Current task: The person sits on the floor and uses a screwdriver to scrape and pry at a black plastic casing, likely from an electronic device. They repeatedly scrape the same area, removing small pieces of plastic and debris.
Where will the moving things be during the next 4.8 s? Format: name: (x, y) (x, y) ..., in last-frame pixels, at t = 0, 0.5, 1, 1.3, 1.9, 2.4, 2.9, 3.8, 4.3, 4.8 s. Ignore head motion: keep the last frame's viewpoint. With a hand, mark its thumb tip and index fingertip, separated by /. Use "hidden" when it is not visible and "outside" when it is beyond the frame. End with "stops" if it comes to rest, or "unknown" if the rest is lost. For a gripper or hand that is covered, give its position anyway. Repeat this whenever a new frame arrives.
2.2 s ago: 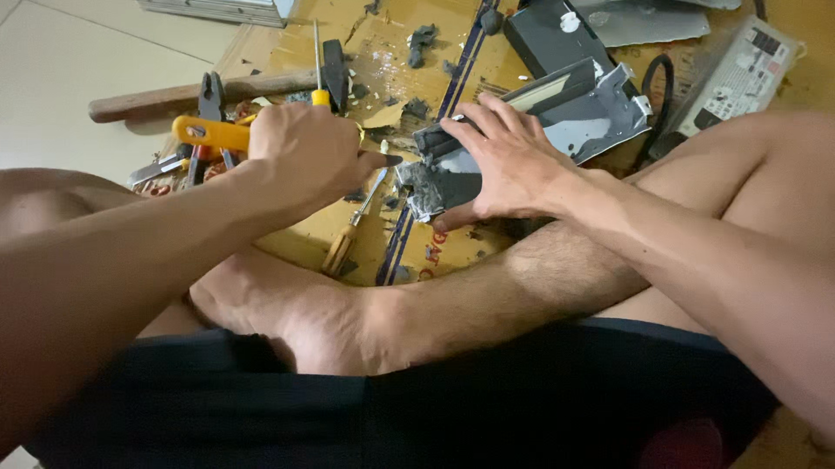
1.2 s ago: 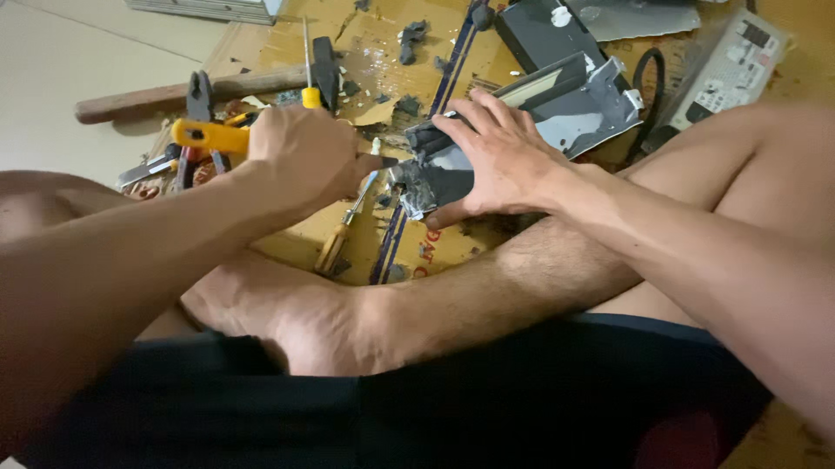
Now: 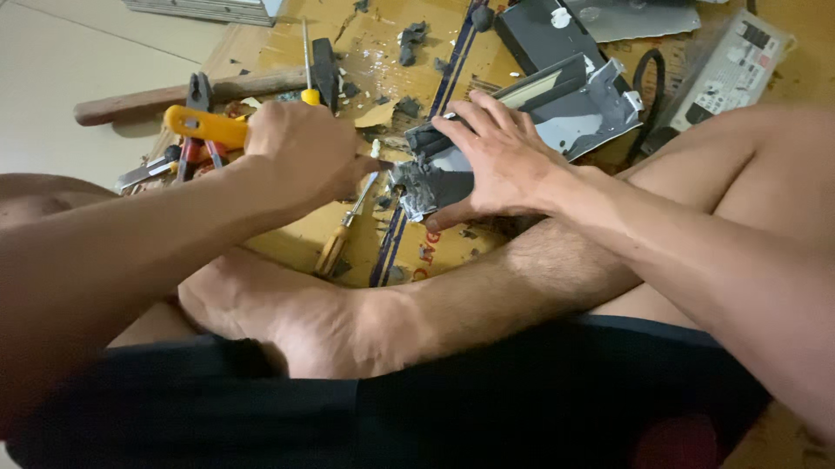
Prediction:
yellow-handled scraper: (235, 133) (233, 137) (244, 147) (249, 149) (249, 130) (250, 129) (255, 140) (261, 131) (275, 127) (244, 142)
left hand: (374, 167)/(316, 169) (366, 168)/(317, 165) (381, 175)/(334, 176) (392, 170)/(333, 205) (396, 160)/(316, 186) (395, 163)/(317, 185) (403, 170)/(322, 194) (355, 162)/(322, 176) (405, 172)/(325, 176) (387, 164)/(321, 190)
right hand: (418, 233)/(435, 122) (415, 236)/(432, 122) (419, 236)/(433, 123) (436, 233)/(436, 116) stops

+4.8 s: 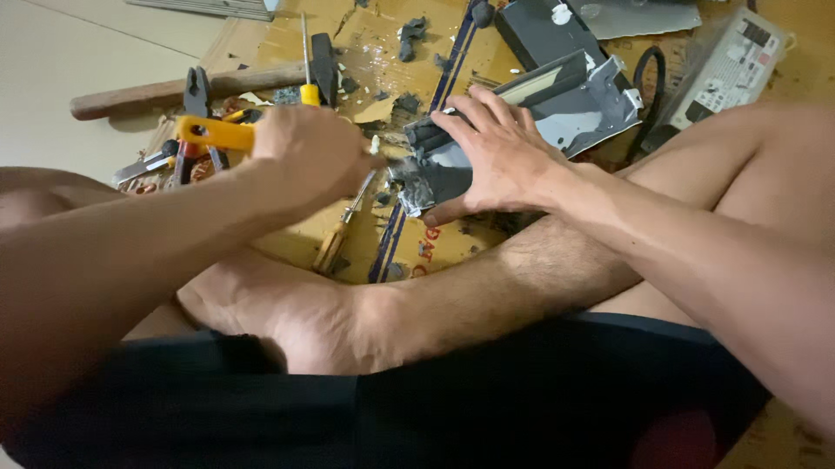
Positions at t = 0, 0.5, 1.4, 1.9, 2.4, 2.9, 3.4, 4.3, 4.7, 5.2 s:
yellow-handled scraper: (243, 137) (235, 138) (238, 128) (230, 129) (246, 124) (261, 152) (253, 159) (238, 171) hidden hidden
left hand: (386, 160)/(320, 185) (382, 157)/(313, 186) (388, 158)/(313, 179) (369, 146)/(314, 171) (394, 140)/(326, 163) (383, 151)/(344, 175) (381, 177)/(381, 168) (388, 190)/(390, 186) (404, 178)/(398, 178) (366, 164)/(359, 178)
right hand: (436, 231)/(433, 113) (432, 232)/(432, 115) (427, 230)/(431, 113) (432, 227)/(433, 114) (429, 231)/(432, 112) (429, 230)/(433, 114) (428, 231)/(432, 113) (461, 167)/(436, 115) (487, 152)/(435, 116) (430, 224)/(430, 113)

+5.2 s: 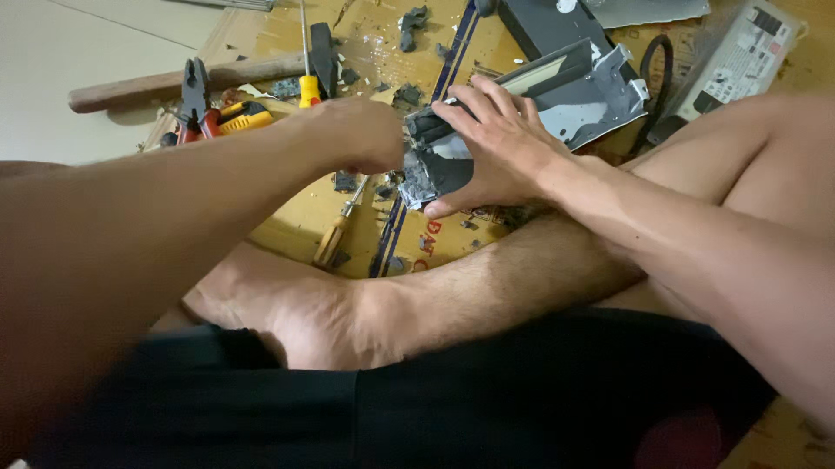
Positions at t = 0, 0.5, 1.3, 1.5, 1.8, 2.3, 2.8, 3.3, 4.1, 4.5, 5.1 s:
left hand: (368, 157)/(361, 172) (395, 170)/(393, 165) (396, 154)/(376, 162) (400, 166)/(387, 181) (389, 158)/(376, 174) (387, 162)/(374, 172) (396, 188)/(381, 178) (380, 150)/(370, 163) (390, 136)/(376, 163) (406, 155)/(395, 174) (404, 158)/(395, 175)
right hand: (432, 218)/(433, 105) (492, 148)/(436, 107) (424, 215)/(434, 103) (426, 218)/(433, 104) (424, 216)/(435, 106) (425, 218)/(434, 105) (425, 219)/(433, 105) (426, 214)/(439, 111) (430, 218)/(442, 111) (423, 215)/(433, 106) (430, 218)/(439, 105)

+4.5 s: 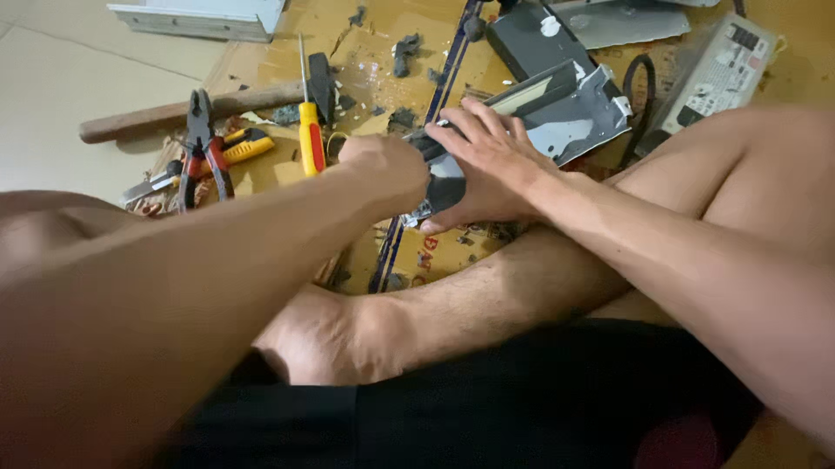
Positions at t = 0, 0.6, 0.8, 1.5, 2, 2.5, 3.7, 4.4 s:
left hand: (401, 175)/(392, 193) (400, 178)/(391, 195) (382, 178)/(372, 186) (367, 220)/(359, 226) (364, 200)/(365, 209) (375, 208)/(369, 208) (376, 198)/(384, 210) (365, 179)/(371, 192)
right hand: (418, 233)/(426, 128) (425, 236)/(431, 127) (432, 224)/(442, 137) (413, 235)/(429, 129) (413, 233)/(429, 129) (429, 222)/(428, 124) (413, 229)/(427, 127) (423, 216)/(433, 126)

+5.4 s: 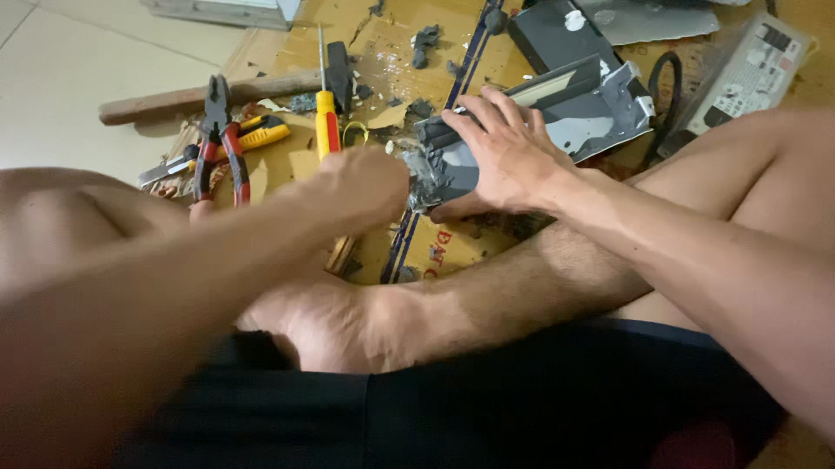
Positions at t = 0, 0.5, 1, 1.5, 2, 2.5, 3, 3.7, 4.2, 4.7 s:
yellow-handled scraper: hidden hidden hidden (278, 130) (283, 107) (275, 137) (279, 115) (299, 82) (299, 68) (289, 73)
left hand: (384, 197)/(378, 200) (373, 193)/(379, 186) (379, 217)/(378, 190) (369, 175)/(371, 168) (349, 149)/(404, 165) (408, 177)/(352, 182) (407, 169)/(344, 163) (408, 165)/(359, 152) (404, 170)/(353, 138) (356, 140)/(396, 161)
right hand: (436, 222)/(441, 112) (462, 165)/(441, 113) (482, 148)/(442, 114) (433, 224)/(442, 113) (496, 151)/(443, 114) (433, 223)/(442, 111) (486, 156)/(444, 113) (433, 223)/(439, 117) stops

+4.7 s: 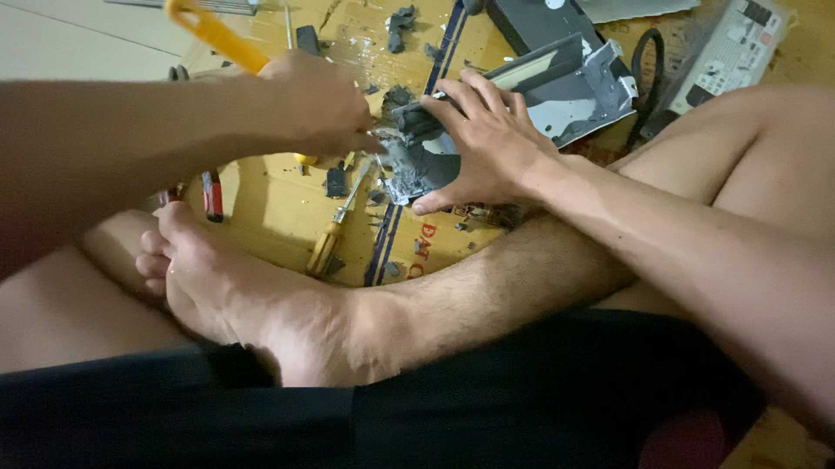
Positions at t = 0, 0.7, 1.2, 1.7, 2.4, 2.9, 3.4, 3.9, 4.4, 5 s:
yellow-handled scraper: (254, 61) (246, 134) (277, 130) (267, 126) (268, 112) (261, 129) (257, 121) (269, 124) (261, 143) (257, 155)
left hand: (332, 132)/(376, 152) (388, 142)/(330, 158) (343, 172)/(337, 168) (347, 168)/(339, 169) (355, 152)/(347, 154) (376, 147)/(349, 156) (350, 149)/(340, 153) (355, 144)/(346, 148) (358, 169)/(348, 169) (356, 178)/(333, 177)
right hand: (418, 215)/(420, 98) (420, 210)/(421, 97) (496, 144)/(423, 99) (489, 140)/(425, 99) (494, 148)/(424, 98) (483, 144)/(424, 96) (478, 140)/(423, 98) (475, 135)/(425, 96) (420, 212)/(423, 97) (417, 215)/(420, 96)

